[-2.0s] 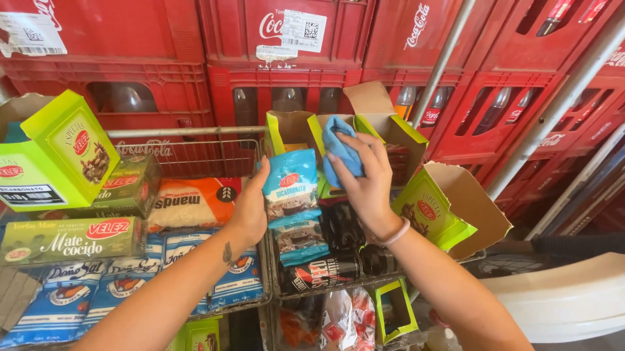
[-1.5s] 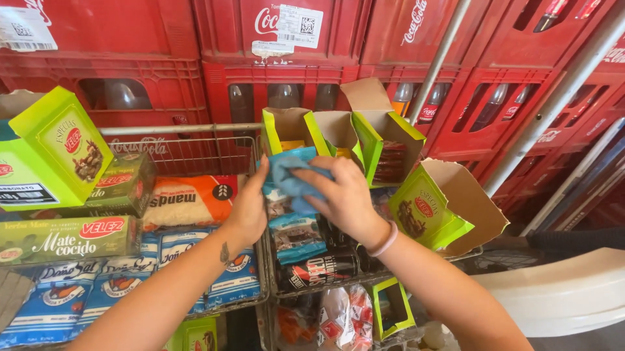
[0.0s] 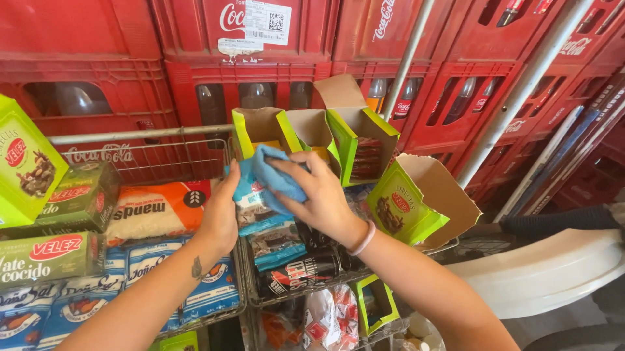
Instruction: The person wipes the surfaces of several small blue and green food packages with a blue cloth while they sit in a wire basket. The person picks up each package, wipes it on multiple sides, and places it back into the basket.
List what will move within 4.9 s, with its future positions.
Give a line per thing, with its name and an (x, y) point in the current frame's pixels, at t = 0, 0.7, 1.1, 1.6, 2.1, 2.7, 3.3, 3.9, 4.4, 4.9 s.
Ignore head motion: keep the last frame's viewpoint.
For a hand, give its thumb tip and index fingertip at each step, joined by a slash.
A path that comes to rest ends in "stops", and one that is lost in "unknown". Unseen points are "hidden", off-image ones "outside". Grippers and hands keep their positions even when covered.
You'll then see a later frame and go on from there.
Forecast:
blue cloth: (276, 178) (269, 194) (249, 238) (284, 194) (256, 219) (262, 213) (253, 228) (300, 168) (296, 231) (291, 193)
blue Velez bicarbonate packet: (250, 191) (266, 186) (258, 177) (257, 189) (262, 185) (244, 172) (264, 183) (255, 185) (239, 178) (254, 165)
left hand: (225, 165)/(241, 174) (247, 167)/(273, 180) (225, 156)/(255, 168) (245, 161)/(275, 172) (245, 165)/(271, 184) (214, 143)/(238, 162) (232, 163)/(251, 181) (239, 156)/(275, 166) (190, 149)/(224, 172) (276, 186)/(253, 144)
right hand: (273, 193)/(271, 163) (266, 215)/(261, 188) (255, 250)/(255, 238) (277, 215)/(278, 193) (257, 241)/(258, 222) (270, 231)/(270, 219) (266, 241)/(257, 226) (300, 178)/(300, 156) (265, 236)/(279, 206) (282, 206)/(288, 202)

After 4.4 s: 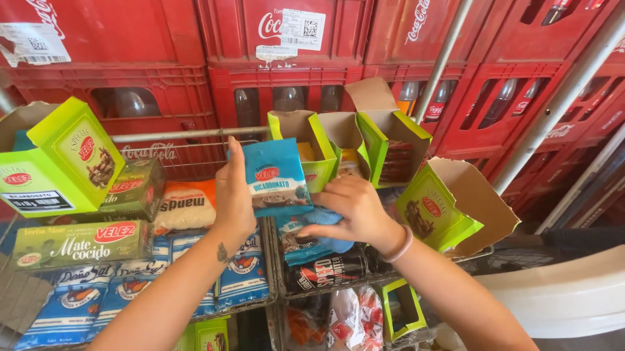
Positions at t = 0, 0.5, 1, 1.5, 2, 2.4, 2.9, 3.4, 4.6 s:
blue cloth: (327, 228) (323, 192) (332, 216) (316, 207) (292, 233) (336, 182) (305, 210) (323, 194) (337, 180)
blue Velez bicarbonate packet: (274, 176) (289, 164) (294, 181) (306, 184) (308, 184) (298, 194) (298, 186) (289, 186) (294, 189)
left hand: (232, 149)/(261, 171) (311, 185)/(288, 145) (285, 173)/(285, 172) (289, 176)/(315, 182) (295, 172)/(311, 168) (283, 176)/(293, 171) (282, 173)/(299, 192) (278, 165)/(291, 171) (277, 158)/(299, 171)
right hand: (298, 232)/(311, 204) (314, 204)/(320, 200) (333, 236)/(336, 220) (317, 211)/(315, 193) (299, 242)/(290, 227) (333, 170)/(340, 162) (297, 216)/(298, 199) (324, 204)/(324, 187) (333, 181)/(337, 168)

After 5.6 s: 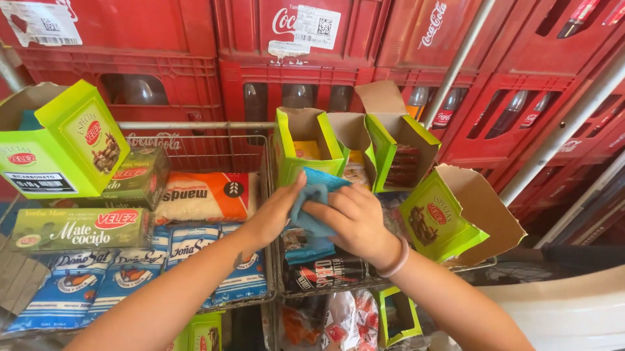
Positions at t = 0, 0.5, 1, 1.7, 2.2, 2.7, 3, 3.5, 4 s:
blue cloth: (312, 210) (345, 190) (343, 186) (342, 219) (284, 214) (225, 279) stops
blue Velez bicarbonate packet: (320, 191) (306, 189) (284, 169) (256, 154) (234, 143) (232, 143) (266, 174) (327, 178) (530, 230)
left hand: (311, 167)/(317, 221) (288, 169)/(315, 174) (248, 158)/(270, 149) (218, 149)/(248, 140) (202, 136)/(227, 148) (197, 135)/(220, 125) (232, 149)/(257, 137) (286, 172)/(284, 163) (302, 201)/(302, 201)
right hand: (315, 219)/(302, 205) (342, 184)/(344, 169) (363, 174)/(376, 128) (310, 201)/(312, 182) (265, 202)/(265, 173) (237, 224)/(255, 209) (257, 204)/(269, 194) (332, 203)/(345, 203) (547, 259)/(561, 242)

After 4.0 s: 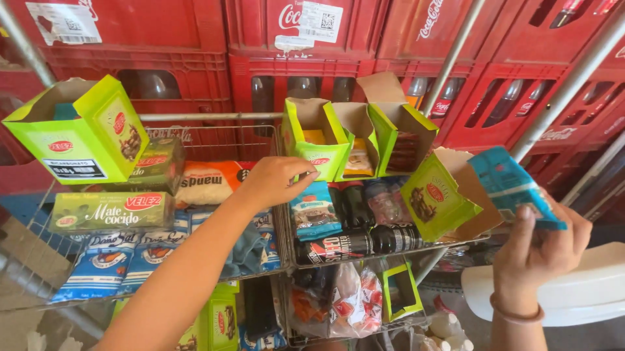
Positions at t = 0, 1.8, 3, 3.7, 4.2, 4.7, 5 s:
blue Velez bicarbonate packet: (313, 212) (313, 212) (326, 186) (328, 173) (360, 186) (493, 168) (458, 176)
left hand: (315, 176)/(314, 177) (313, 184)/(307, 188) (318, 174)/(319, 174) (322, 153)/(322, 158) (331, 176)/(336, 167) (324, 186)/(326, 189) (325, 190)/(326, 192)
right hand: (527, 210)/(540, 197) (440, 195)/(440, 190) (334, 180)/(340, 183) (346, 174)/(357, 167) (385, 185)/(380, 186) (510, 168)/(518, 166) (459, 189)/(460, 187)

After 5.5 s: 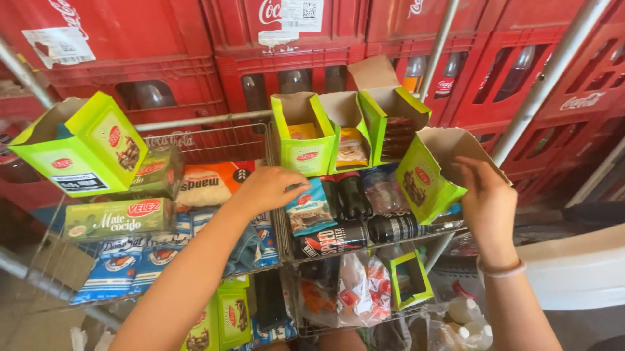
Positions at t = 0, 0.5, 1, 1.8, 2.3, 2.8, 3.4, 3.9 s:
blue cloth: (243, 250) (243, 250) (243, 250) (243, 250) (243, 250) (243, 250) (192, 255) (114, 248)
blue Velez bicarbonate packet: (309, 208) (309, 208) (312, 206) (494, 124) (442, 177) (442, 177) hidden hidden
left hand: (307, 189)/(307, 191) (304, 196)/(301, 180) (309, 197)/(309, 180) (504, 101)/(490, 98) (456, 162)/(459, 144) (373, 168)/(354, 176) (208, 261)/(192, 246) (107, 251)/(101, 224)
right hand: (466, 170)/(459, 159) (353, 180)/(357, 177) (355, 193)/(357, 192) (363, 205)/(377, 209) (361, 204)/(365, 193) (347, 215)/(348, 211) stops

